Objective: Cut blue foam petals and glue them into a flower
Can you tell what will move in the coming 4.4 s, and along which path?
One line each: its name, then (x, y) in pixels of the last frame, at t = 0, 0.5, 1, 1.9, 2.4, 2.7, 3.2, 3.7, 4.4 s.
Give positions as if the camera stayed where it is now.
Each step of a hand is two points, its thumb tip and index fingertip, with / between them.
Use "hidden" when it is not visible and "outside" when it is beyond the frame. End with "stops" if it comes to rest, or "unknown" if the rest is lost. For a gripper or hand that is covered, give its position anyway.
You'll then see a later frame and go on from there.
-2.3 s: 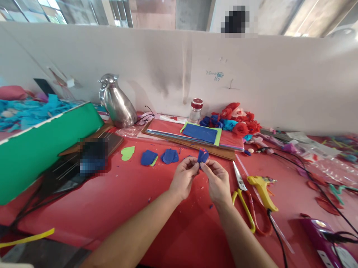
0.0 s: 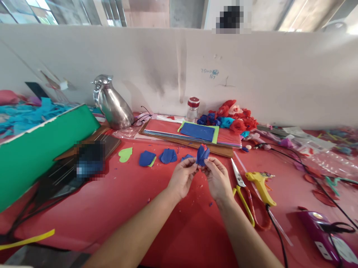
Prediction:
blue flower bud with red center: (202, 156) (201, 155) (201, 155) (200, 154) (197, 152) (193, 153) (205, 160) (213, 165) (198, 163)
yellow hot glue gun: (260, 186) (260, 186) (260, 186) (260, 186) (260, 182) (263, 181) (260, 184) (241, 179) (229, 182)
blue foam petal: hidden hidden hidden hidden hidden hidden (209, 164) (217, 168) (206, 184)
left hand: (200, 164)/(199, 161) (200, 164)/(198, 163) (201, 164)/(198, 163) (199, 163)/(196, 162) (196, 161)/(191, 161) (195, 161)/(189, 161) (204, 170)/(198, 166) (209, 174)/(204, 163) (208, 175)/(203, 173)
right hand: (205, 160)/(205, 162) (205, 160)/(206, 162) (205, 160)/(204, 160) (219, 163)/(219, 159) (258, 185)/(264, 181) (260, 182)/(267, 182) (235, 176)/(240, 181) (216, 169)/(224, 176) (210, 184)/(218, 182)

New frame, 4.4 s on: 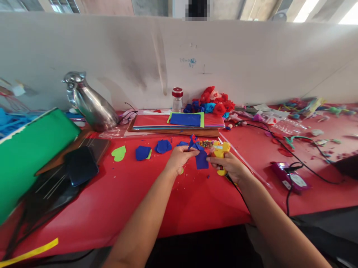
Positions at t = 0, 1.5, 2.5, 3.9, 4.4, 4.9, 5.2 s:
blue flower bud with red center: (192, 144) (187, 157) (189, 156) (190, 145) (188, 141) (188, 139) (188, 133)
yellow hot glue gun: (220, 150) (211, 165) (216, 166) (240, 150) (236, 149) (240, 151) (240, 151)
blue foam petal: (202, 159) (190, 161) (190, 161) (190, 161) (190, 161) (194, 153) (201, 141)
left hand: (202, 152)/(198, 152) (188, 162)/(189, 158) (188, 161)/(189, 157) (188, 155)/(188, 153) (187, 149)/(189, 146) (190, 149)/(188, 145) (187, 140)/(186, 145)
right hand: (206, 158)/(211, 156) (202, 171)/(211, 182) (206, 170)/(215, 181) (231, 154)/(239, 156) (230, 148)/(231, 141) (192, 147)/(190, 152) (206, 134)/(203, 139)

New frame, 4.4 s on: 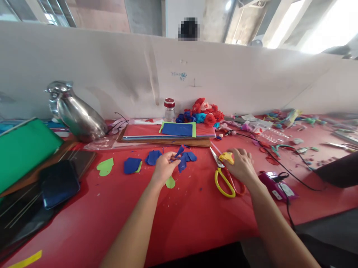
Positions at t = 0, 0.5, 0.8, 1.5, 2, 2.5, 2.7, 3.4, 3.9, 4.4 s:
blue flower bud with red center: (180, 152) (180, 150) (179, 144) (182, 149) (191, 150) stops
blue foam petal: (182, 164) (185, 166) (192, 153) (193, 151) (194, 152) (190, 154) stops
left hand: (179, 161)/(180, 157) (182, 161)/(180, 157) (179, 152)/(178, 157) (185, 159)/(183, 162) (189, 160)/(185, 164) (189, 159)/(185, 164) (189, 159)/(185, 164) (190, 159)/(185, 160) stops
right hand: (221, 158)/(222, 151) (184, 158)/(182, 163) (197, 146)/(195, 150) (200, 144)/(195, 150) (200, 144)/(194, 151) (196, 147)/(192, 155) (196, 147)/(193, 156) (197, 146)/(193, 156) (200, 145)/(194, 154) (198, 148)/(194, 156)

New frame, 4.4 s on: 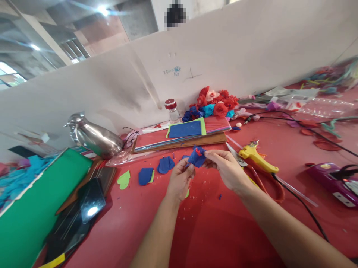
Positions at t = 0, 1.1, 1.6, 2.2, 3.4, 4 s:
blue flower bud with red center: (197, 156) (196, 157) (190, 152) (194, 152) (189, 158) (189, 157)
left hand: (197, 164)/(194, 165) (196, 164)/(194, 164) (193, 163)/(189, 159) (191, 163)/(191, 161) (192, 164)/(190, 162) (187, 159)/(187, 158)
right hand: (204, 152)/(202, 162) (203, 154)/(202, 162) (197, 161)/(197, 159) (192, 163)/(191, 165) (189, 169)/(191, 173) (190, 169)/(194, 173)

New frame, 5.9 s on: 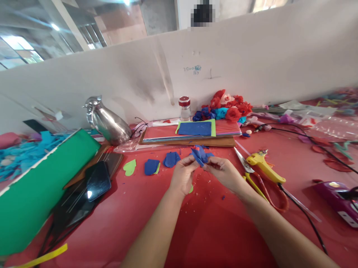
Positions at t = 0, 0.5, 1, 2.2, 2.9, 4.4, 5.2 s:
blue flower bud with red center: (200, 156) (199, 155) (201, 153) (200, 152) (204, 152) (207, 152) (204, 153)
left hand: (204, 161)/(203, 160) (197, 165)/(195, 148) (201, 160)/(200, 159) (202, 160)/(202, 160) (205, 161)/(206, 159) (207, 163)/(208, 162) (205, 160)/(204, 162)
right hand: (201, 166)/(204, 171) (202, 165)/(205, 171) (202, 163)/(204, 169) (202, 165)/(202, 162) (209, 158)/(208, 157) (208, 158)/(210, 159) (206, 160)/(206, 161)

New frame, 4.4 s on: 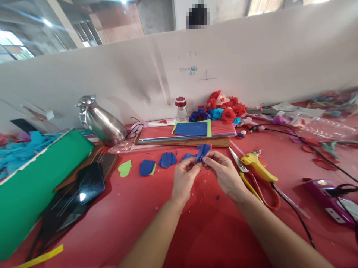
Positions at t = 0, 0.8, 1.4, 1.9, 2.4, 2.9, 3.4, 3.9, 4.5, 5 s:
left hand: (203, 163)/(203, 163) (200, 161)/(199, 162) stops
right hand: (203, 158)/(205, 160) (201, 160)/(201, 162) (201, 161)/(201, 161) (203, 159)/(201, 161) (202, 162)/(199, 162) (201, 163)/(197, 162) (201, 163)/(198, 163) (203, 165)/(199, 162) stops

